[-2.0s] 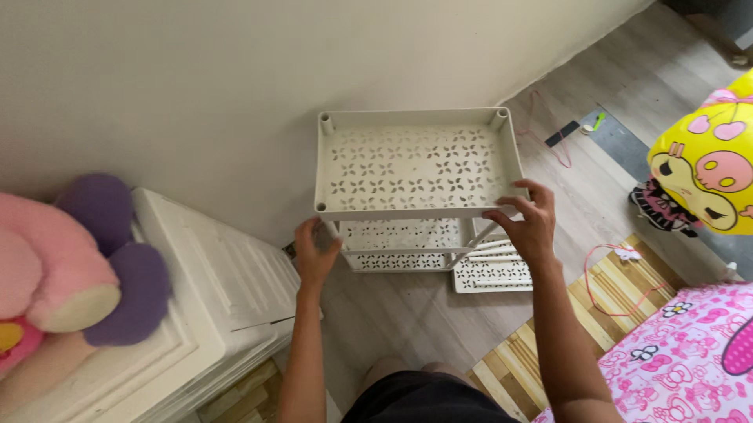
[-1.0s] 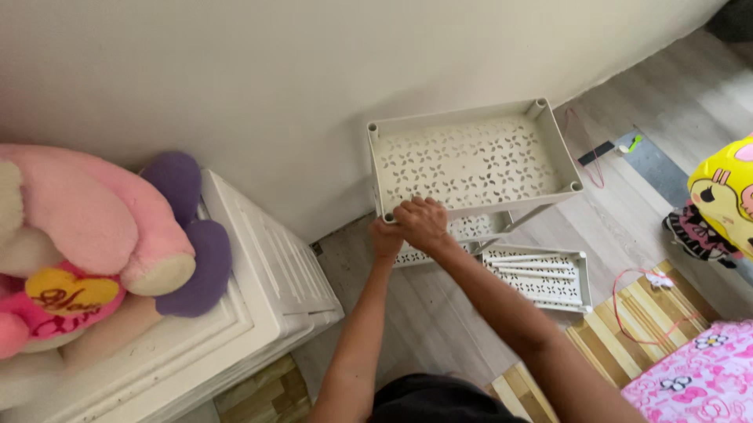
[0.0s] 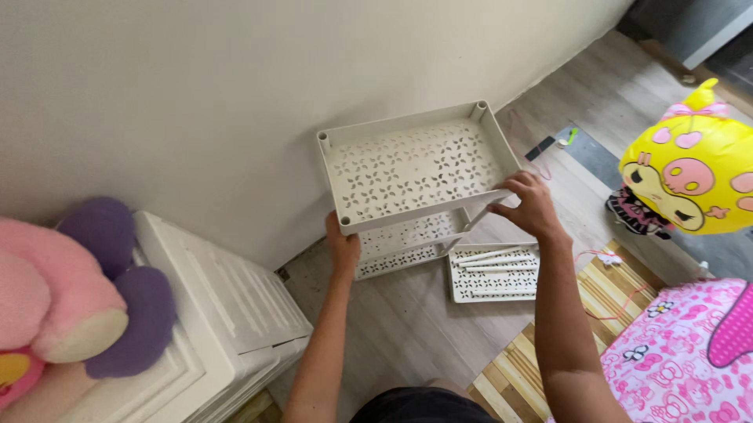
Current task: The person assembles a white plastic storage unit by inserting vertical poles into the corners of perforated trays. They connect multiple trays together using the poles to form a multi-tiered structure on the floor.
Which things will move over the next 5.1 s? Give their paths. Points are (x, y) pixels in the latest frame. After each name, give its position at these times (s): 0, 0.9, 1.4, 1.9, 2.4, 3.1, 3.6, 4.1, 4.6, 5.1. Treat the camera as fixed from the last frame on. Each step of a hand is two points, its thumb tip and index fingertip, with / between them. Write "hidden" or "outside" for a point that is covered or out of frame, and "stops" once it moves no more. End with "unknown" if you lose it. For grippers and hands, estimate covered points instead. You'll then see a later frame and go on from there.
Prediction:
white perforated tray: (418, 167) (405, 188) (407, 189) (392, 183) (468, 205) (438, 156) (442, 166) (458, 166) (436, 168) (428, 174)
white perforated tray: (406, 233) (380, 249) (383, 254) (373, 246) (403, 236) (449, 220) (451, 230) (451, 234) (416, 238) (394, 248)
white perforated tray: (400, 260) (385, 269) hidden hidden hidden (417, 254) (406, 260) (396, 265) (411, 266) (398, 273)
white plastic pole: (480, 216) (447, 278) (447, 283) (442, 282) (466, 250) (507, 197) (504, 210) (510, 230) (492, 244) (484, 255)
white plastic pole: hidden hidden (308, 212) (317, 211) (342, 224) (374, 242) (359, 235) (346, 229) (332, 223) (317, 230)
left hand: (351, 225)/(346, 207) (470, 270)/(464, 251) (471, 279)/(467, 279) (462, 276)/(459, 270) (425, 292)/(428, 280) (397, 243)/(383, 225) (387, 235)/(386, 238) (377, 220)/(374, 224) (347, 216)/(319, 205) (495, 251)/(489, 236)
right hand: (484, 199)/(492, 183) (440, 268)/(469, 268) (469, 252)/(481, 261) (505, 189)/(513, 173) (517, 270)/(504, 254) (389, 242)/(399, 227) (375, 248)/(387, 244) (367, 226)/(379, 228) (493, 228)/(503, 213) (456, 249)/(479, 251)

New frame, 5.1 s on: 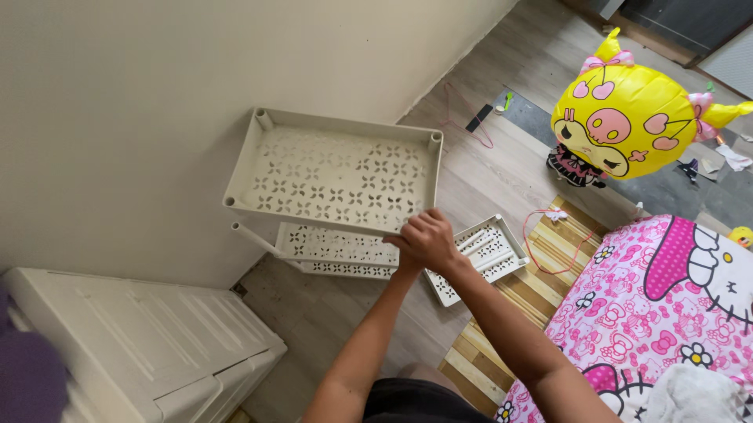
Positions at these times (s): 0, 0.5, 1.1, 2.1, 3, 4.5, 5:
white perforated tray: (338, 174) (346, 164) (534, 126) (520, 256) (505, 243) stops
white perforated tray: (341, 244) (345, 233) (359, 207) (359, 207) (359, 207) (352, 222) (347, 213)
white perforated tray: (347, 269) (351, 264) hidden (411, 232) (411, 232) hidden hidden
white perforated tray holding poles: (480, 258) (480, 258) (480, 258) (474, 211) (451, 221) stops
white plastic pole: (423, 239) (425, 245) (431, 229) (431, 229) (431, 229) (450, 200) (496, 231)
white plastic pole: hidden (452, 164) (432, 156) stops
white plastic pole: (259, 241) (262, 240) (263, 214) stops
left hand: (438, 231)/(430, 217) (439, 237)/(437, 236) (486, 238)/(498, 225) (452, 270)/(461, 257) (439, 283)/(444, 273) (400, 275)/(404, 253) (443, 277)/(455, 249)
right hand: (385, 243)/(408, 240) (399, 205)/(433, 218) (565, 174)/(556, 185) (467, 290)/(477, 282) (449, 248)/(458, 231) (415, 229)/(417, 236) (480, 251)/(501, 246)

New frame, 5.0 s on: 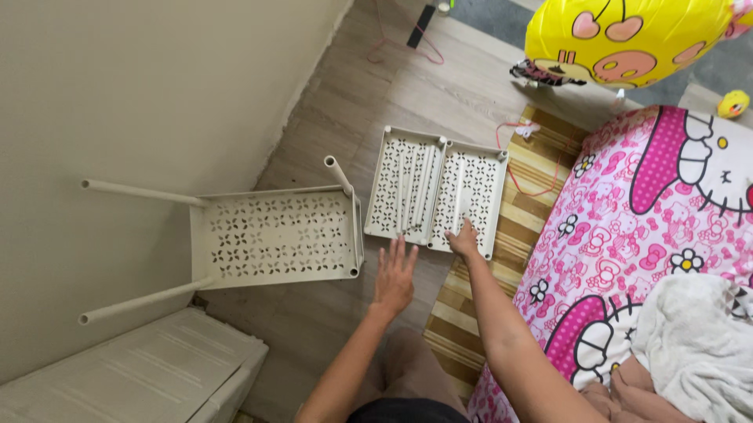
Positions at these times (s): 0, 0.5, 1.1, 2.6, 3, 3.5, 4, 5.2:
white perforated tray: (277, 237) (280, 245) (282, 251) (284, 245) (285, 246) (290, 249) (296, 238) (318, 238)
white plastic pole: (459, 206) (443, 205) hidden hidden hidden hidden hidden hidden
white plastic pole: (340, 176) (345, 183) (348, 195) (376, 211) (434, 177) (455, 199) (474, 210) (474, 210)
white plastic pole: (144, 301) (144, 301) (144, 301) (144, 301) (144, 301) (144, 301) (171, 299) (201, 352)
white plastic pole: (144, 193) (144, 193) (144, 193) (144, 193) (144, 193) (144, 193) (171, 191) (194, 228)
left hand: (406, 279)/(413, 246) (370, 224)/(340, 197) (361, 242)/(353, 213) (369, 247)/(358, 214) (364, 249)/(358, 220) (303, 269)/(299, 256) (233, 282)/(214, 272) (265, 305)/(259, 291)
right hand: (446, 228)/(469, 215) (343, 200)/(348, 176) (344, 212)/(353, 214) (352, 205)/(360, 221) (424, 215)/(429, 210) (428, 223)/(439, 206) (370, 243)/(356, 217) (239, 337)/(250, 333)

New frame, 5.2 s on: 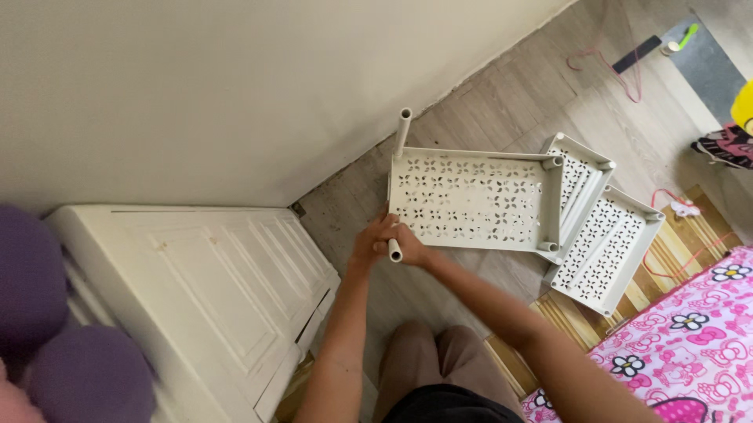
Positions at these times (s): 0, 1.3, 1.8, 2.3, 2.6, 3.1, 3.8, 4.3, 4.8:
white perforated tray: (474, 200) (458, 191) (465, 202) (493, 207) (494, 207) (494, 207) (488, 212) (487, 210) (475, 214)
white plastic pole: (394, 244) (645, 255) hidden hidden hidden hidden hidden hidden hidden
white plastic pole: (402, 133) (368, 118) (386, 140) (406, 145) (411, 146) (413, 149) (407, 152) (405, 157) (506, 34)
left hand: (394, 231)/(395, 217) (527, 291)/(564, 278) (409, 208)/(394, 194) (418, 204)/(401, 180) (416, 207)/(398, 179) (415, 205)/(399, 178) (414, 209)/(396, 180) (411, 206)/(394, 181) (404, 209)/(390, 183)
right hand: (376, 248)/(383, 249) (601, 276)/(631, 275) (546, 219)/(554, 208) (387, 147)/(399, 160) (396, 148)/(402, 159) (392, 157)/(407, 150) (400, 170)/(408, 168) (404, 160)/(405, 157) (469, 77)/(472, 69)

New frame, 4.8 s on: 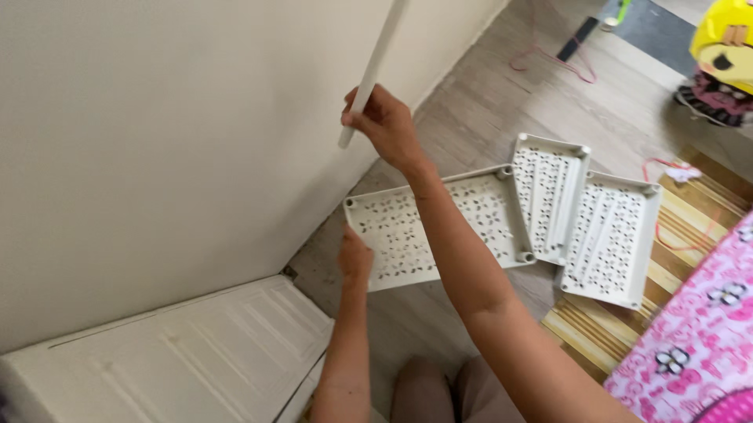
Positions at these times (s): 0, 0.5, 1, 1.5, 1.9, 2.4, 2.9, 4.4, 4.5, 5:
white perforated tray: (435, 228) (423, 224) (416, 221) (399, 207) (399, 206) (403, 219) (393, 223) (392, 207) (388, 218) (381, 219)
white perforated tray: hidden hidden hidden (433, 272) (400, 264) hidden hidden hidden hidden (405, 280)
white plastic pole: (372, 73) (601, 224) (616, 251) stops
left hand: (365, 243)/(345, 222) (477, 252)/(472, 237) (491, 258)/(489, 257) (484, 259)/(455, 258) (478, 261)/(457, 270) (434, 309)/(435, 297) (484, 274)/(465, 274) (439, 242)/(441, 226) (450, 239)/(453, 224) (449, 260)/(452, 257)
right hand: (353, 119)/(355, 111) (573, 245)/(574, 250) (497, 267)/(506, 245) (449, 271)/(444, 268) (451, 264)/(452, 255) (491, 256)/(501, 229) (461, 284)/(468, 283) (469, 207)/(471, 188) (467, 221)/(465, 210) (449, 270)/(448, 266)

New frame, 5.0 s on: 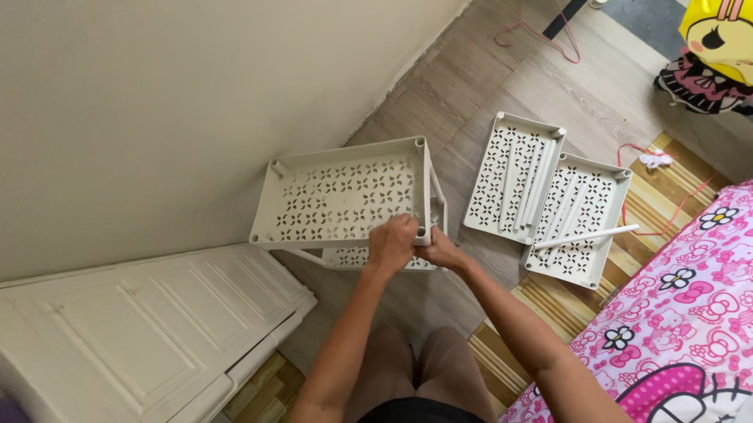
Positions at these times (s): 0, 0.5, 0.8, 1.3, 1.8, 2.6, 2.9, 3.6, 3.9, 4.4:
white perforated tray: (345, 194) (355, 188) (378, 190) (366, 184) (369, 192) (364, 191) (347, 199) (363, 181) (371, 155) (374, 136)
white perforated tray: (365, 255) (370, 245) (372, 239) (403, 245) (432, 250) (412, 221) (405, 210) (416, 219) (394, 253) (367, 244)
left hand: (407, 237)/(410, 234) (415, 244)/(416, 247) (409, 252)/(411, 252) (409, 260)/(409, 262) (396, 272)/(395, 266) (404, 277)/(406, 255) (396, 268)/(401, 262) (398, 256)/(403, 247) (403, 221)/(405, 217) (415, 211)/(411, 197)
right hand: (411, 249)/(410, 245) (419, 244)/(423, 255) (410, 291)/(414, 284) (394, 263)/(399, 263) (407, 298)/(404, 292) (417, 261)/(422, 238) (411, 280)/(405, 273) (403, 268)/(404, 265) (406, 231)/(404, 236) (410, 240)/(411, 245)

